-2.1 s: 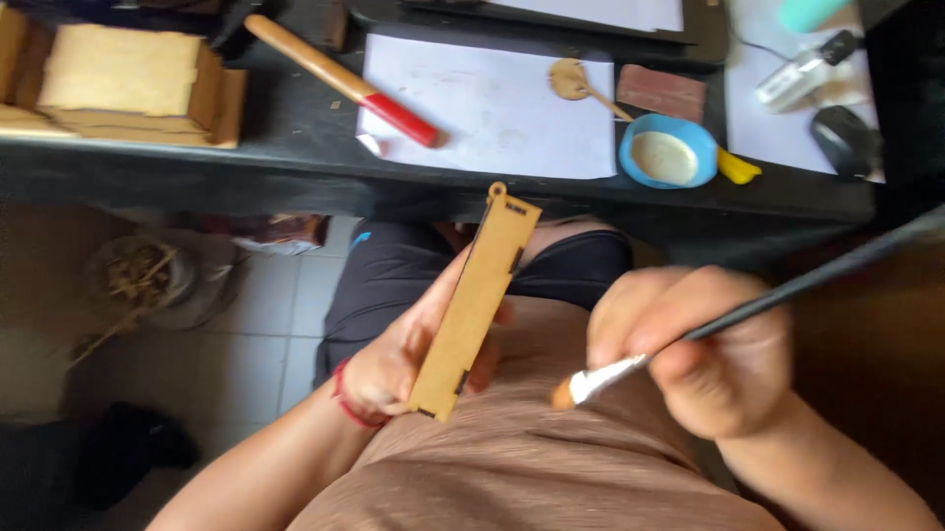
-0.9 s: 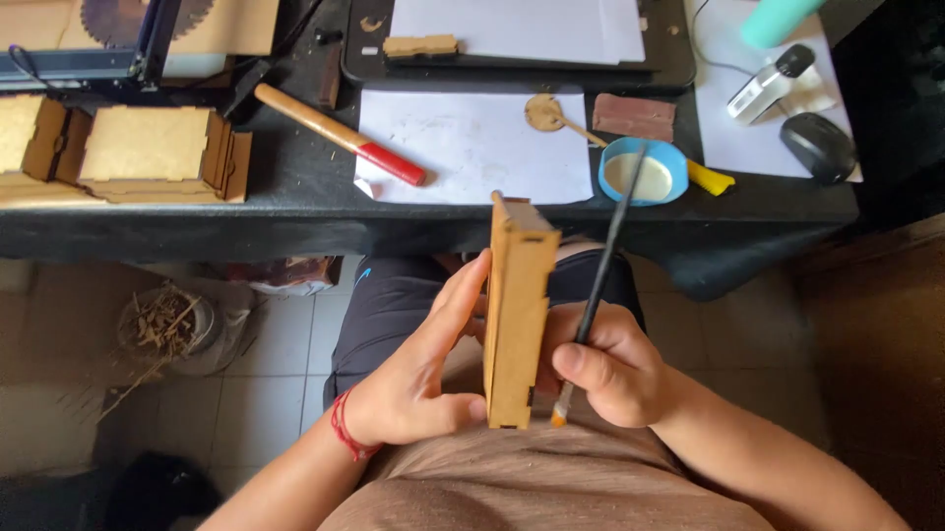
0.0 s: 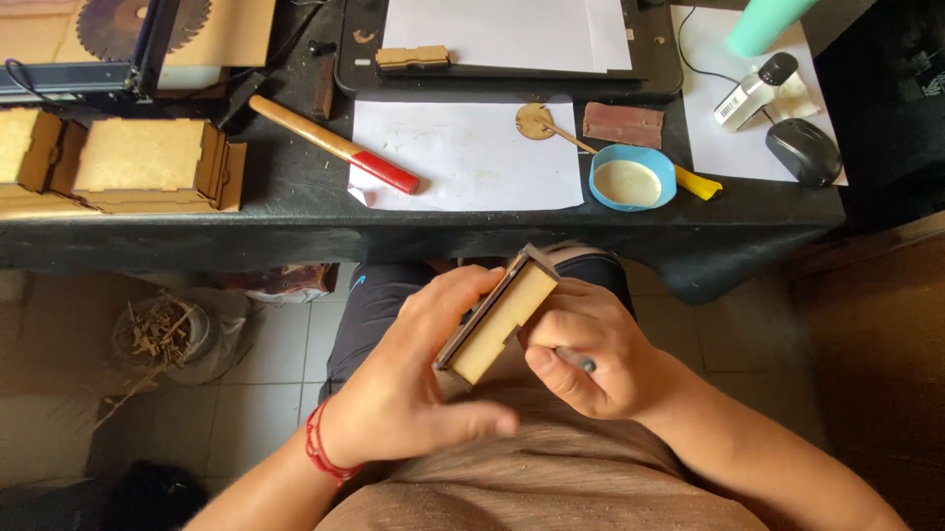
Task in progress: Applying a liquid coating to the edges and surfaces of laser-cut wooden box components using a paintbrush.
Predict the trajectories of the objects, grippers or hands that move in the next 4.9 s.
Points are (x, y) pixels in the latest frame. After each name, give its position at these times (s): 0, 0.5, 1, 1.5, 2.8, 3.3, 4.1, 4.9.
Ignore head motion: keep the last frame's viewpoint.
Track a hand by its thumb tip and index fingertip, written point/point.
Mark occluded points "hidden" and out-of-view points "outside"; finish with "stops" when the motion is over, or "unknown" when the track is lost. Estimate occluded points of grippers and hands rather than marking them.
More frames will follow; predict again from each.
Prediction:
laser-cut wooden box: (498, 319) (491, 318) (495, 315) (498, 313) (482, 316) (483, 316) (499, 293) (506, 297)
black-handled paintbrush: (580, 361) (687, 322) (697, 391) (663, 403) (741, 154) (737, 157) (676, 289) (662, 370)
left hand: (507, 427)/(495, 280) (502, 342)/(489, 281) (505, 340)/(485, 283) (494, 328)/(483, 279) (477, 337)/(476, 286) (481, 339)/(480, 286) (495, 335)/(488, 271) (499, 326)/(487, 272)
right hand: (538, 350)/(549, 360) (579, 350)/(553, 363) (607, 350)/(591, 318) (587, 344)/(580, 314) (682, 170)/(678, 176) (676, 168)/(680, 187) (660, 274)/(668, 275) (534, 353)/(538, 342)

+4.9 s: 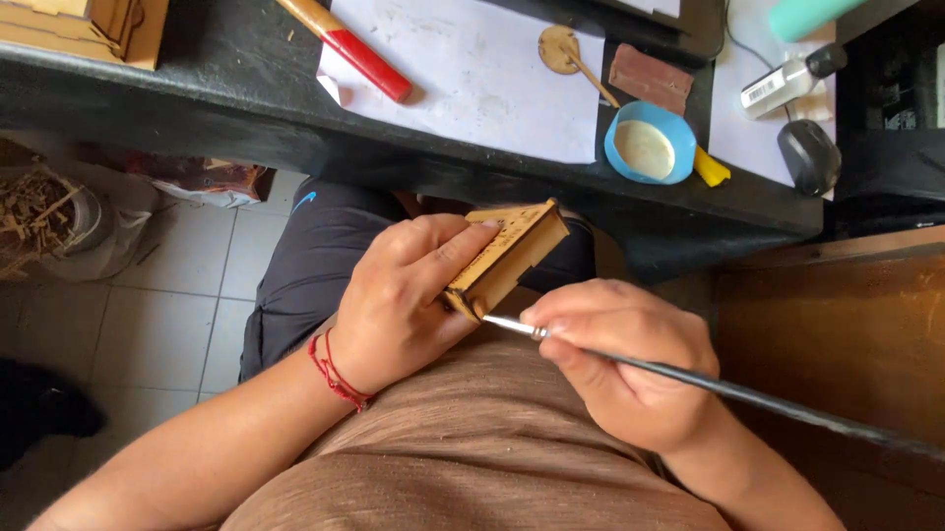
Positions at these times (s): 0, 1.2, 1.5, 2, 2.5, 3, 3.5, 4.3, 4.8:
laser-cut wooden box: (505, 257) (502, 259) (499, 260) (500, 266) (503, 271) (506, 273) stops
black-handled paintbrush: (709, 383) (688, 384) (649, 412) (735, 354) (729, 355) (725, 370) (698, 415) (692, 435) (676, 406)
left hand: (489, 288)/(490, 224) (469, 286)/(492, 226) (484, 288)/(491, 226) (484, 292)/(493, 232) (486, 295)/(495, 239) (489, 300)/(494, 239) (487, 294)/(497, 239) (493, 303)/(500, 242) (501, 300)/(502, 241)
right hand: (548, 336)/(557, 324) (598, 292)/(611, 282) (573, 337)/(590, 321) (624, 275)/(635, 278) (637, 282)/(632, 298) (640, 300)/(646, 313) (611, 318)/(597, 336) (573, 350)/(603, 376) (557, 349)/(566, 355)

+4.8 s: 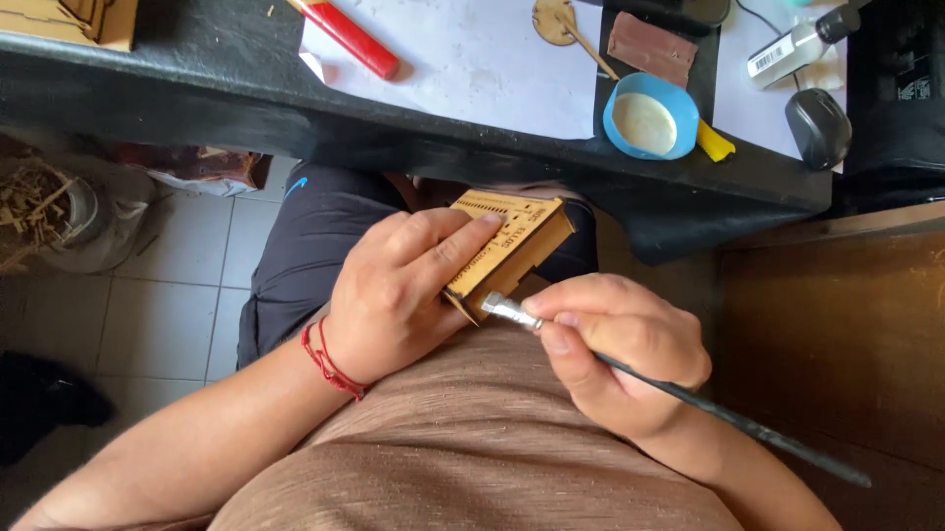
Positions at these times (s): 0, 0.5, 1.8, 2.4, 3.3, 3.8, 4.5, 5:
laser-cut wooden box: (506, 254) (505, 252) (486, 239) (488, 259) (424, 201) (430, 199) (439, 217) (454, 232)
black-handled paintbrush: (673, 389) (674, 385) (735, 361) (774, 390) (751, 145) (751, 115) (809, 172) (696, 314)
left hand: (494, 282)/(493, 221) (495, 278)/(489, 217) (476, 278)/(478, 209) (481, 291)/(488, 200) (403, 220)/(386, 151) (405, 219)/(394, 161) (402, 182)/(452, 188) (422, 197)/(463, 199)
right hand: (550, 332)/(559, 338) (570, 325)/(582, 340) (671, 281)/(672, 289) (745, 357)/(771, 352) (695, 134)/(705, 151) (686, 118)/(693, 141) (781, 148)/(776, 164) (536, 270)/(544, 255)

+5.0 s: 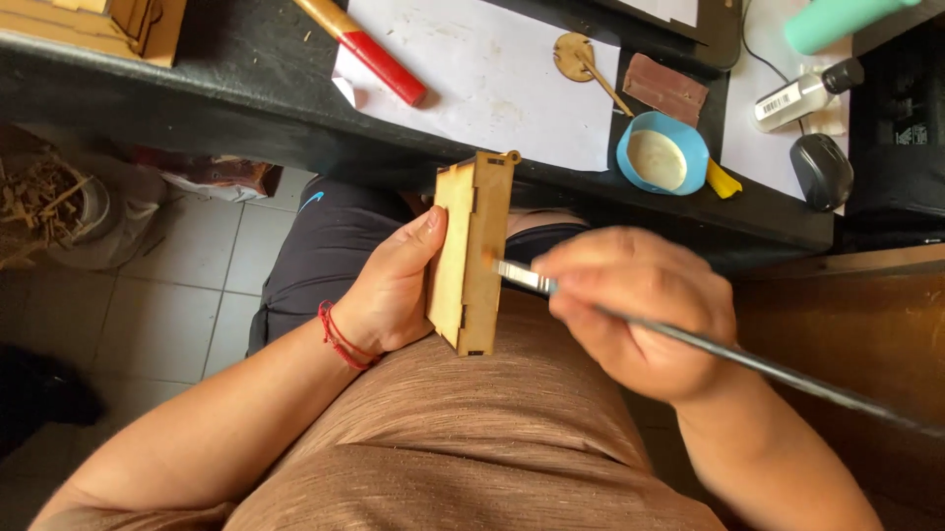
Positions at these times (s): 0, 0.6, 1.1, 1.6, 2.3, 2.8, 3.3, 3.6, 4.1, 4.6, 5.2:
laser-cut wooden box: (471, 251) (484, 273) (483, 293) (493, 285) (500, 282) (463, 279) (464, 282) (464, 276) (487, 273) stops
black-handled paintbrush: (712, 347) (722, 293) (727, 338) (623, 457) (596, 477) (859, 147) (775, 166) (829, 152) (735, 269) (683, 408) (647, 438)
left hand: (443, 216)/(481, 219) (458, 233)/(495, 240) (460, 244)/(501, 247) (465, 241)/(507, 244) (469, 239)/(509, 244) (449, 239)/(481, 244) (450, 236)/(492, 230) (450, 228)/(498, 225) (463, 233)/(503, 244) stops
right hand: (558, 295)/(567, 281) (585, 266)/(590, 255) (600, 310)/(599, 310) (526, 409)/(548, 391) (532, 447)/(551, 427) (770, 131)/(771, 147) (711, 170)/(709, 168) (783, 142)/(781, 144) (682, 246)/(689, 244) (569, 342)/(589, 332) (541, 401)/(555, 383)

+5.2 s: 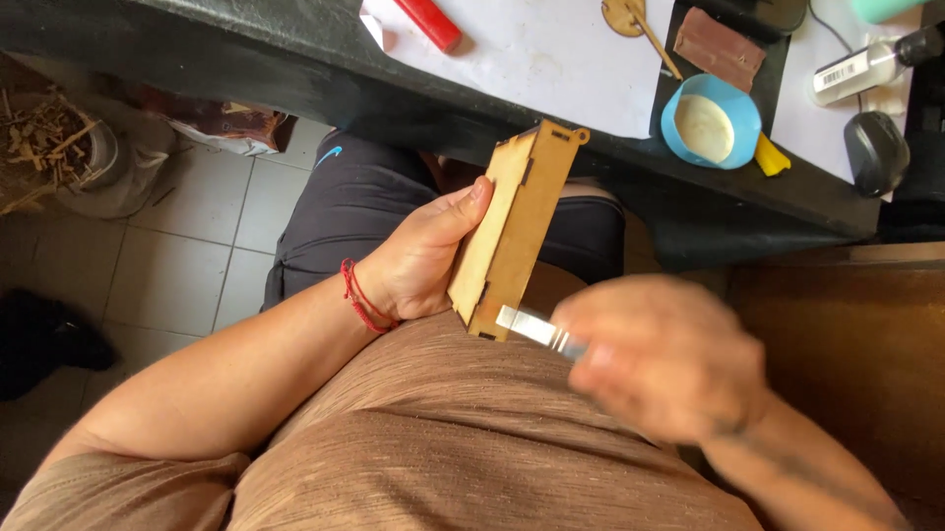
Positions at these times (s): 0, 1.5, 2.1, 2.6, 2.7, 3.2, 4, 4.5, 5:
laser-cut wooden box: (512, 230) (515, 227) (518, 229) (519, 238) (516, 237) (501, 259) (503, 269) (501, 248) (490, 257)
black-handled paintbrush: (694, 416) (698, 428) (689, 418) (741, 331) (755, 301) (623, 413) (560, 440) (587, 454) (759, 352)
left hand: (486, 188)/(529, 204) (486, 189)/(531, 207) (488, 187)/(531, 200) (491, 192)/(535, 212) (492, 196)/(536, 211) (488, 206)/(538, 226) (497, 211)/(555, 221) (492, 197)/(554, 206) (494, 206)/(555, 220)
right hand: (576, 371)/(594, 353) (598, 413)/(612, 384) (577, 397)/(590, 373) (635, 294)/(658, 282) (652, 259)/(686, 251) (566, 371)/(586, 367) (550, 415)/(546, 407) (527, 430)/(557, 415) (646, 274)/(673, 260)

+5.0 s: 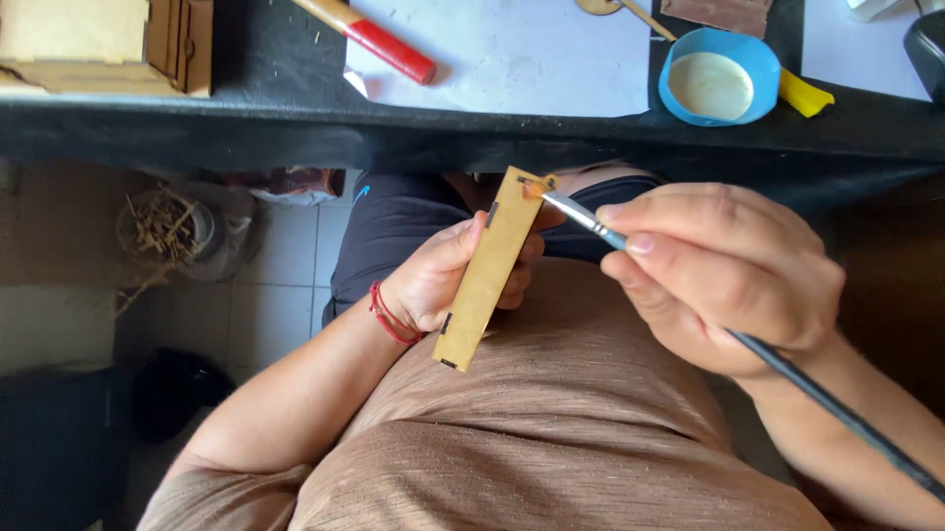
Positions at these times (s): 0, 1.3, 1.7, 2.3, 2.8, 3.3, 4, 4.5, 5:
laser-cut wooden box: (493, 268) (472, 275) (508, 211) (481, 187) (455, 167) (539, 225) (560, 195) (522, 188) (546, 242)
black-handled paintbrush: (738, 333) (837, 318) (820, 345) (814, 406) (830, 383) (702, 271) (795, 144) outside (887, 74)
left hand: (482, 221)/(558, 219) (490, 228)/(555, 218) (481, 219)/(496, 171) (477, 221)/(480, 164) (465, 222)/(449, 162) (503, 218)/(543, 171) (549, 219)/(549, 158) (520, 223)/(504, 176) (538, 269)/(524, 228)
right hand: (610, 268)/(633, 250) (751, 265)/(796, 260) (795, 341)/(845, 329) (773, 408)/(810, 368) (800, 373)/(834, 348) (617, 288)/(660, 301) (694, 150)/(764, 59) (875, 69)/(869, 63) (812, 85)/(803, 90)

